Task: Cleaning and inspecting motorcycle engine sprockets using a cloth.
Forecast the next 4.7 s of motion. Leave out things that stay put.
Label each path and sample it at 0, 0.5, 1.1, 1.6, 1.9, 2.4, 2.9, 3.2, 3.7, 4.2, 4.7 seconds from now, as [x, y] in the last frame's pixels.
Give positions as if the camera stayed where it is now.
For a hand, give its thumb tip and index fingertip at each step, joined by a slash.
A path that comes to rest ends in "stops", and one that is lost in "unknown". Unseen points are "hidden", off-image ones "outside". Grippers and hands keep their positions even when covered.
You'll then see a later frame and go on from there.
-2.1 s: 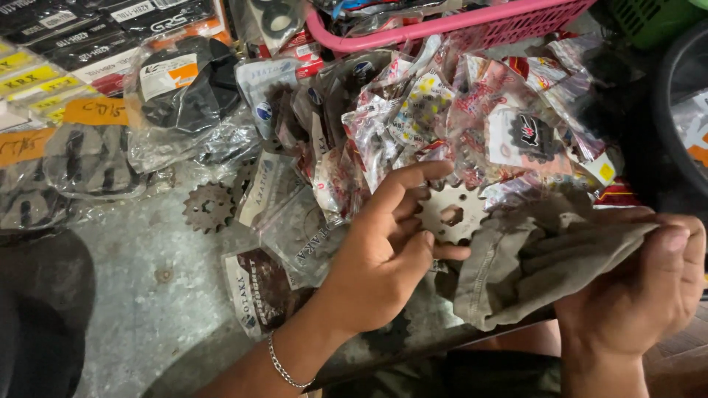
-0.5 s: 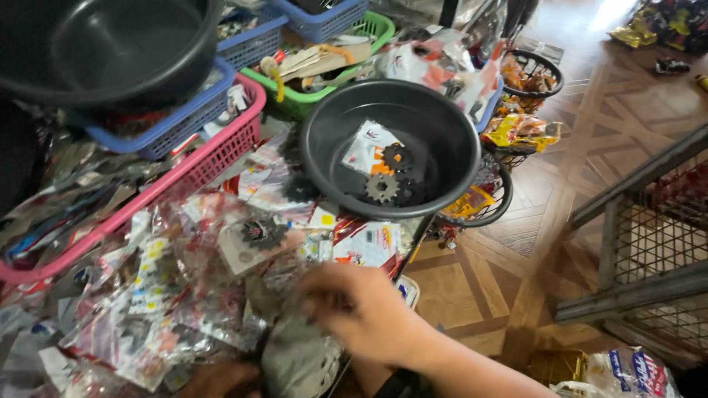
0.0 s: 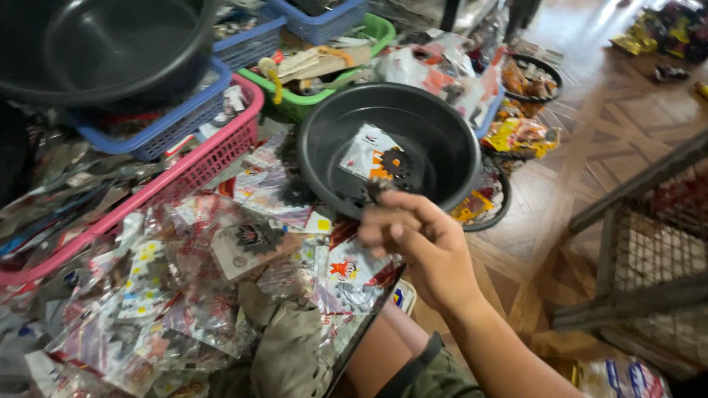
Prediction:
olive-grey cleaning cloth: [285, 343] [285, 343] [285, 343] [285, 343] [285, 343] [334, 299] [351, 280] [266, 337] [291, 339] [287, 353] [299, 328]
silver sprocket: [378, 195] [378, 169] stops
glossy black sprocket: hidden hidden hidden outside outside outside [238, 387] [240, 375] [263, 397] [245, 393] [258, 378]
right hand: [397, 227]/[387, 198] [338, 306]/[327, 291] [319, 325]/[304, 304] [314, 325]/[303, 304] [300, 377]/[283, 327] [354, 288]/[346, 267] [368, 283]/[355, 265] outside/[211, 377] [295, 381]/[268, 354] outside/[258, 362] [290, 341]/[281, 314]

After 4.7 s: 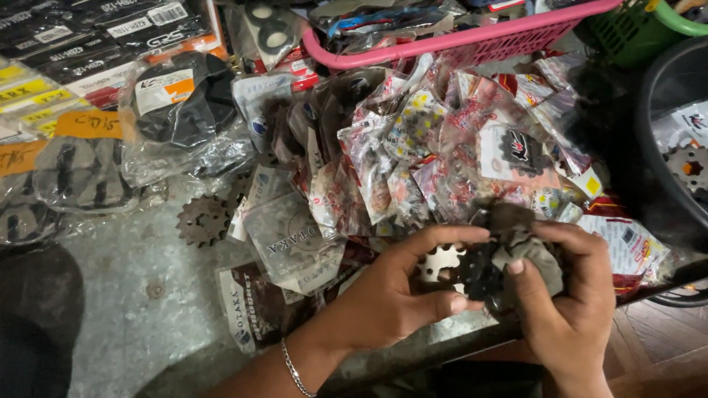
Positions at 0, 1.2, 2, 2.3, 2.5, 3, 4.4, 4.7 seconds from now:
olive-grey cleaning cloth: [529, 260] [512, 266] [514, 264] [507, 258] [510, 266] [524, 283] [507, 274] [495, 264]
glossy black sprocket: [480, 271] [475, 274] [486, 278] [479, 286] [473, 280] [492, 264] [474, 270] [478, 285]
dull grey sprocket: [440, 263] [422, 271] [431, 276] [426, 277] [418, 269] [417, 272] [420, 267] [418, 284]
left hand: [468, 301]/[483, 242] [464, 306]/[482, 251] [476, 316]/[492, 258] [473, 320]/[477, 262] [466, 305]/[449, 259] [461, 283]/[475, 245] [468, 317]/[476, 239] [462, 320]/[478, 252]
right hand: [513, 263]/[530, 235] [496, 289]/[508, 274] [499, 289]/[511, 272] [481, 314]/[489, 297] [491, 304]/[502, 286] [512, 286]/[523, 269] [483, 284]/[498, 249] [487, 303]/[503, 264]

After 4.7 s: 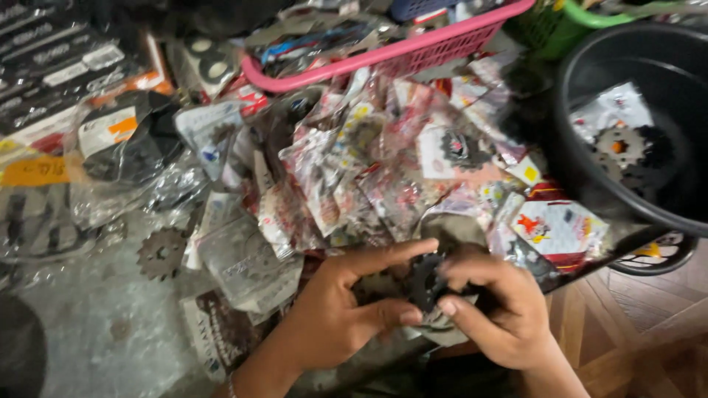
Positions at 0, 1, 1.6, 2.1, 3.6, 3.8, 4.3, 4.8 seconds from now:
olive-grey cleaning cloth: [454, 249] [454, 249] [460, 294] [458, 290] [429, 276] [423, 273] [431, 278] [422, 284]
glossy black sprocket: [428, 281] [698, 163] [672, 193] [672, 193] hidden hidden hidden hidden
clear Otaka sprocket packet: [252, 265] [252, 265] [252, 265] [252, 265] [252, 265] [249, 258] [290, 206] [263, 220]
left hand: [421, 316]/[431, 249] [382, 293]/[410, 262] [365, 306]/[400, 255] [366, 311]/[395, 252] [173, 300]/[178, 277] [208, 268]/[200, 237] [252, 224]/[286, 183] [231, 253]/[232, 178]
right hand: [451, 298]/[460, 258] [653, 247]/[692, 185] [488, 293]/[490, 266] [474, 254]/[482, 225] [457, 270]/[458, 244] [448, 269]/[449, 245] [443, 276]/[440, 246] [432, 281]/[432, 252]

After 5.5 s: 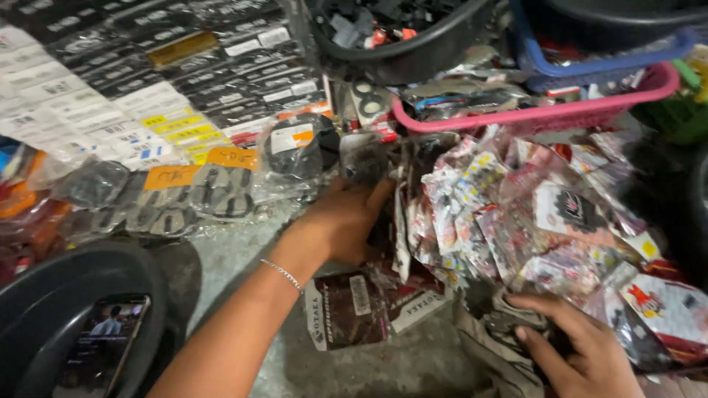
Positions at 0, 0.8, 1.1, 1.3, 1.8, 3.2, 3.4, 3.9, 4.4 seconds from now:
olive-grey cleaning cloth: [500, 343] [505, 362] [509, 359] [506, 365] [500, 357] [497, 363] [504, 373] [597, 342] [613, 365]
brownish steel sprocket: [296, 235] [296, 235] [296, 235] [296, 235] [296, 235] [255, 256] hidden hidden hidden
stack of sprockets: hidden hidden [347, 259] [326, 270] [288, 257] [247, 246] [249, 246] [247, 236] [435, 336]
clear Otaka sprocket packet: [400, 227] [378, 245] [374, 252] [368, 257] [374, 270] stops
left hand: [365, 251]/[392, 186] [374, 256]/[387, 211] [350, 279]/[367, 239] [322, 295]/[339, 253] [298, 270]/[302, 245] [252, 277]/[251, 231] [251, 269]/[249, 231] [266, 253]/[250, 231] [427, 364]/[437, 308]
right hand: [522, 338]/[518, 304] [523, 343]/[516, 309] [522, 342]/[515, 309] [519, 345]/[513, 312] [517, 343]/[512, 309] [517, 345]/[506, 315] [527, 347]/[521, 315] [689, 346]/[682, 308] outside

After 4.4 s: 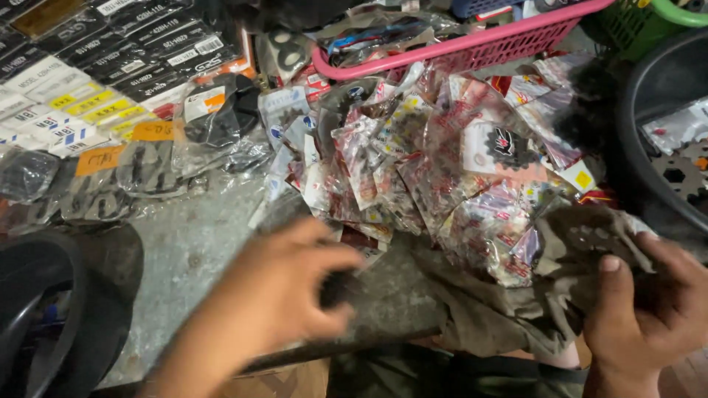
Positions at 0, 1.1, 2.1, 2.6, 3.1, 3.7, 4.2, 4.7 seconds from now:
olive-grey cleaning cloth: [531, 287] [518, 292] [509, 296] [510, 301] [504, 303] stops
dull grey sprocket: [589, 234] [563, 237] [551, 238] [548, 243] stops
stack of sprockets: [337, 287] [399, 291] hidden hidden hidden hidden hidden hidden
left hand: [341, 315]/[351, 259] [374, 316]/[414, 306] [389, 321]/[395, 320] [391, 318]/[385, 316] [390, 328]/[387, 326] [390, 325]/[380, 323] [387, 320]/[384, 317] [398, 330]/[394, 328]
right hand: [617, 268]/[647, 256] [588, 261]/[612, 241] [578, 262]/[599, 247] [577, 262]/[594, 245] [575, 263]/[588, 251] [574, 261]/[583, 250] stops

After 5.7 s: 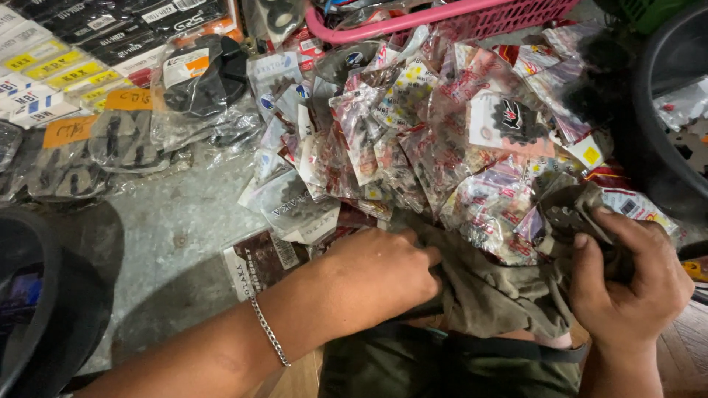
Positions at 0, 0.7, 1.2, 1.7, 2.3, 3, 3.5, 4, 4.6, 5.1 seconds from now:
olive-grey cleaning cloth: [518, 279] [529, 283] [463, 200] [420, 172] [455, 175] [425, 142] stops
dull grey sprocket: [564, 220] [575, 225] [425, 118] [400, 128] [398, 166] [414, 137] [418, 213] [393, 264] [396, 260] [390, 260]
left hand: [402, 293]/[404, 288] [422, 300]/[472, 232] [401, 134]/[410, 104] [387, 136]/[392, 119] [379, 165]/[396, 145] [394, 154]/[386, 143] [343, 124]/[348, 135] [331, 120]/[340, 128] [353, 125]/[359, 134] [359, 127]/[365, 135]
right hand: [594, 239]/[606, 226] [601, 236]/[625, 215] [452, 114]/[462, 83] [440, 126]/[418, 110] [485, 78]/[481, 68] [428, 183]/[422, 102] [428, 242]/[407, 166] [424, 283]/[373, 247] [428, 281]/[378, 231] [412, 298]/[369, 231]

